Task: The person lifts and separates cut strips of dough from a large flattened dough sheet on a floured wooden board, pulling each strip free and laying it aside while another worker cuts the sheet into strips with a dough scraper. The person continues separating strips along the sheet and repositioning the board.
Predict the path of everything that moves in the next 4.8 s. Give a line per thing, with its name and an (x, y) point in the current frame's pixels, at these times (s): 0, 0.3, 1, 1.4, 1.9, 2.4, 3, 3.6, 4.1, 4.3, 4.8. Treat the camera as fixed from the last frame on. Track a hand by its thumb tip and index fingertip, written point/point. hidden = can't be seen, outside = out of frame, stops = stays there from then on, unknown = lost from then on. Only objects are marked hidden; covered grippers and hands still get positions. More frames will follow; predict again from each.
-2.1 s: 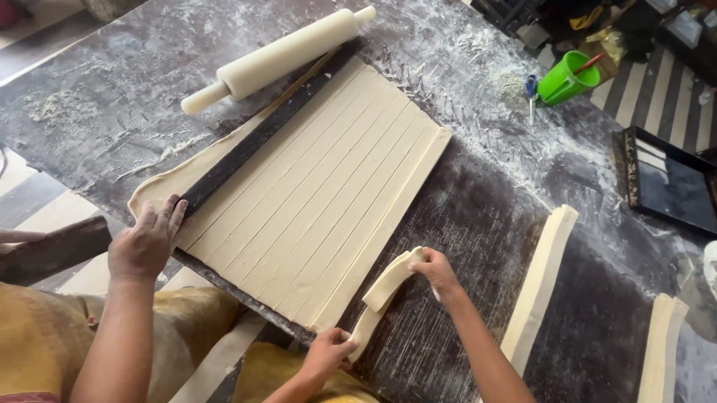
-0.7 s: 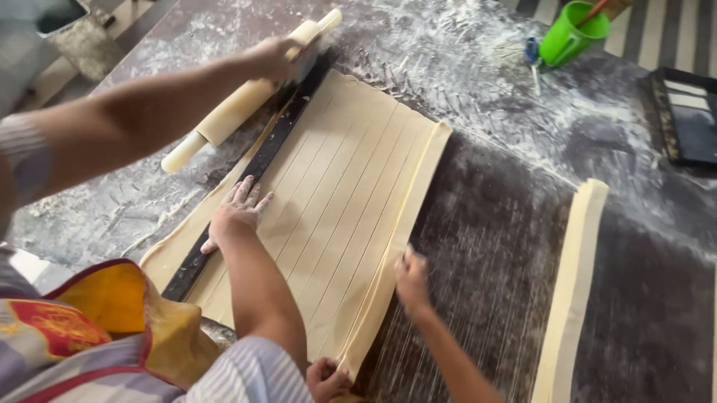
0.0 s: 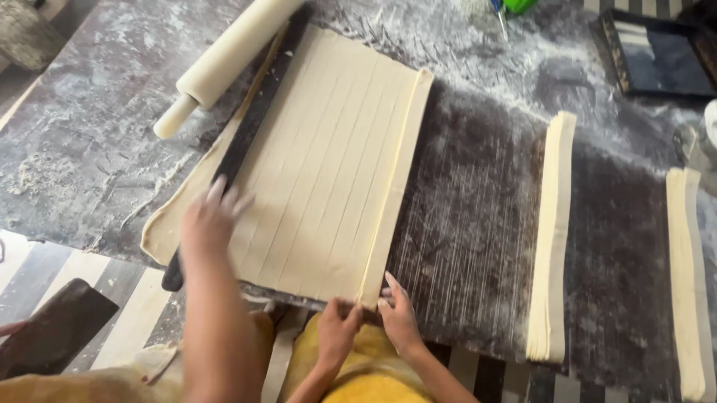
long dough strip: (398, 188) (401, 171) (401, 171) (401, 171) (401, 171) (401, 171) (401, 171) (401, 171) hidden hidden hidden
long dough strip: (371, 185) (371, 185) (367, 183) (367, 171) (351, 210) (356, 205) stops
long dough strip: (384, 187) (384, 187) (384, 187) (384, 187) (384, 187) (397, 190) (386, 222) (381, 213) (403, 217) (406, 189) (393, 195)
left hand: (360, 309)/(354, 310) (195, 259)/(218, 239) (138, 262)/(177, 227) (136, 258)/(156, 227) (121, 255)/(145, 221) (95, 197)/(84, 177) (141, 265)/(178, 238) (159, 270)/(166, 242) (176, 265)/(185, 240) (166, 283)/(178, 260) (147, 254)/(156, 232)
right hand: (383, 301)/(388, 276) (401, 237)/(397, 234) (399, 73)/(403, 66) (394, 88)/(396, 85) (369, 174)/(369, 175) (413, 76)/(412, 61) (394, 197)/(393, 195) (404, 175)/(402, 167) (418, 156)/(419, 153) (429, 97)/(428, 96) (406, 144)/(408, 151)

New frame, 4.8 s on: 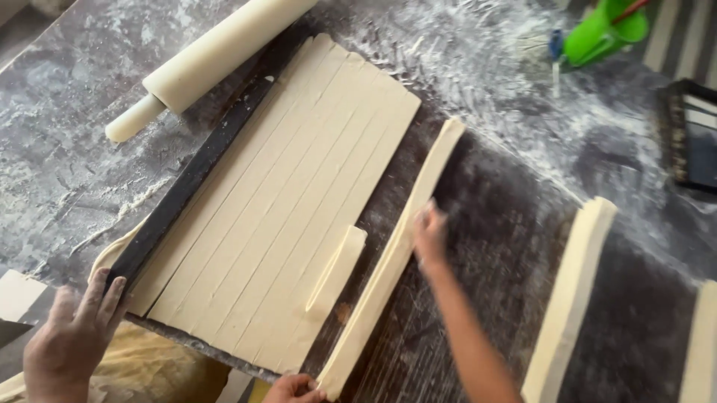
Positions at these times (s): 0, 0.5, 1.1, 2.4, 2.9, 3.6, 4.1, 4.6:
long dough strip: (335, 272) (335, 272) (334, 279) (387, 266) (402, 249) (405, 247) (418, 224) (413, 225)
left hand: (81, 307)/(101, 277) (55, 320)/(82, 284) (44, 296)/(88, 256) (123, 274)/(121, 251) (108, 286)/(130, 256) (369, 352)/(364, 308) (454, 188)/(445, 162) (455, 163)/(452, 141)
right hand: (420, 210)/(421, 216) (349, 380)/(371, 346) (358, 239)/(364, 222) (435, 177)/(437, 171) (433, 186)/(439, 181) (394, 360)/(396, 341) (466, 212)/(467, 199) (469, 149)/(479, 139)

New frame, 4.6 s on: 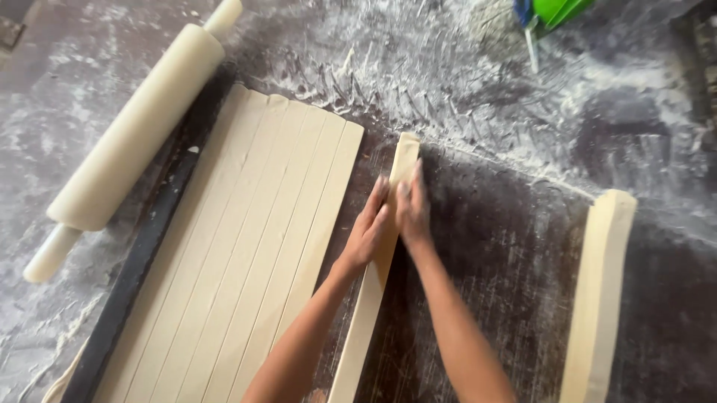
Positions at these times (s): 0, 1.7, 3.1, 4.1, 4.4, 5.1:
long dough strip: (375, 274) (380, 258) (380, 258) hidden hidden hidden
long dough strip: (310, 260) (333, 256) (343, 382) (372, 300) (365, 313) (360, 326)
long dough strip: (290, 253) (290, 253) (290, 253) (290, 253) (290, 253) (293, 303)
right hand: (404, 182)/(418, 162) (323, 128)/(329, 120) (331, 386)/(330, 359) (375, 289)/(381, 277) outside (278, 303)/(283, 287)

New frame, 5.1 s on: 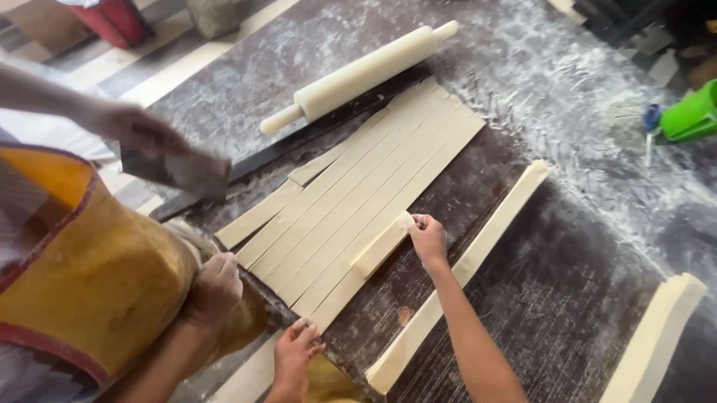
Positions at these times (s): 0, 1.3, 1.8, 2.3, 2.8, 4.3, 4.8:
long dough strip: (379, 250) (461, 286) (475, 263) (472, 274) (478, 265) (478, 265) hidden
long dough strip: (383, 213) (383, 213) (383, 213) (383, 213) (397, 219) (375, 278) (452, 310)
left hand: (311, 328)/(309, 322) (391, 370)/(367, 373) (392, 357)/(373, 364) (373, 383)/(393, 350) (310, 316)/(305, 307) (329, 332)/(333, 337) (399, 373)/(384, 374)
right hand: (409, 226)/(414, 219) (518, 225)/(518, 224) (517, 214)/(517, 210) (396, 375)/(417, 358) (457, 275)/(453, 267) (419, 253)/(424, 238) (503, 259)/(502, 256)

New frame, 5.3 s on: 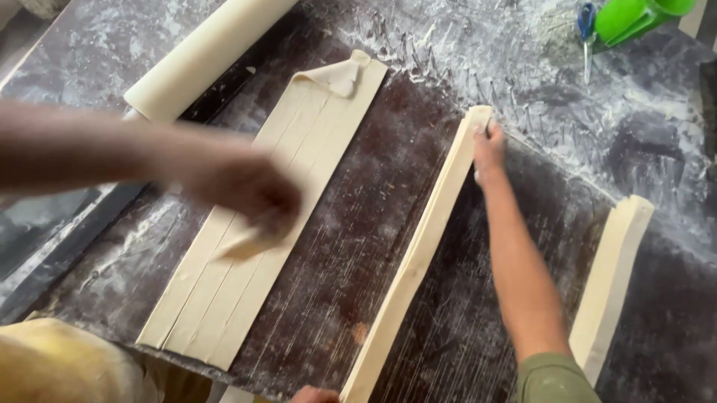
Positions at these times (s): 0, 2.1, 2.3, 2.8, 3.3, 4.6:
long dough strip: (294, 222) (312, 222) (294, 244) (277, 257) (317, 288) (432, 259)
left hand: (341, 402)/outside (249, 324)/(248, 329) (246, 323)/(247, 329) (224, 335)/(226, 330) (263, 383)/(271, 375) (360, 401)/(354, 402)
right hand: (477, 128)/(475, 123) (349, 132)/(357, 128) (278, 242)/(280, 239) (291, 234)/(299, 221) (339, 288)/(341, 268) (468, 197)/(467, 190)

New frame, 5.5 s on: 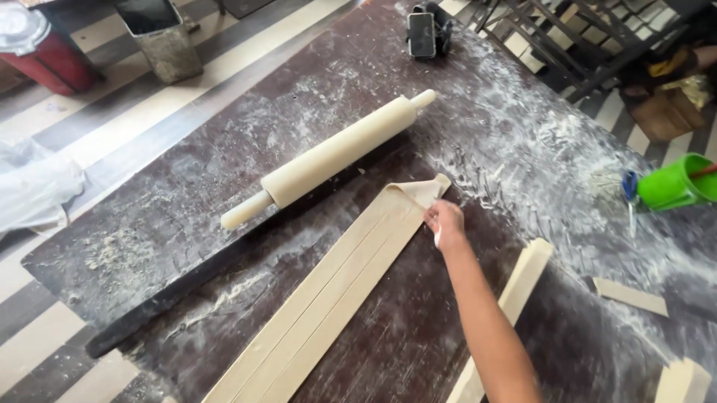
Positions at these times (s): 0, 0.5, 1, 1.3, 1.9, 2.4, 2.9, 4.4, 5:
long dough strip: (345, 311) (361, 288) (343, 315) (318, 340) (327, 379) outside (474, 402) (464, 400) (464, 400)
long dough strip: (329, 300) (329, 300) (329, 300) (329, 300) (329, 300) (329, 300) (329, 300) (329, 300) (354, 276)
right hand: (437, 201)/(435, 202) (433, 171)/(442, 153) (342, 316)/(343, 311) (344, 303)/(348, 289) (381, 367)/(387, 346) outside (520, 327)/(519, 329) outside (409, 147)/(424, 131)

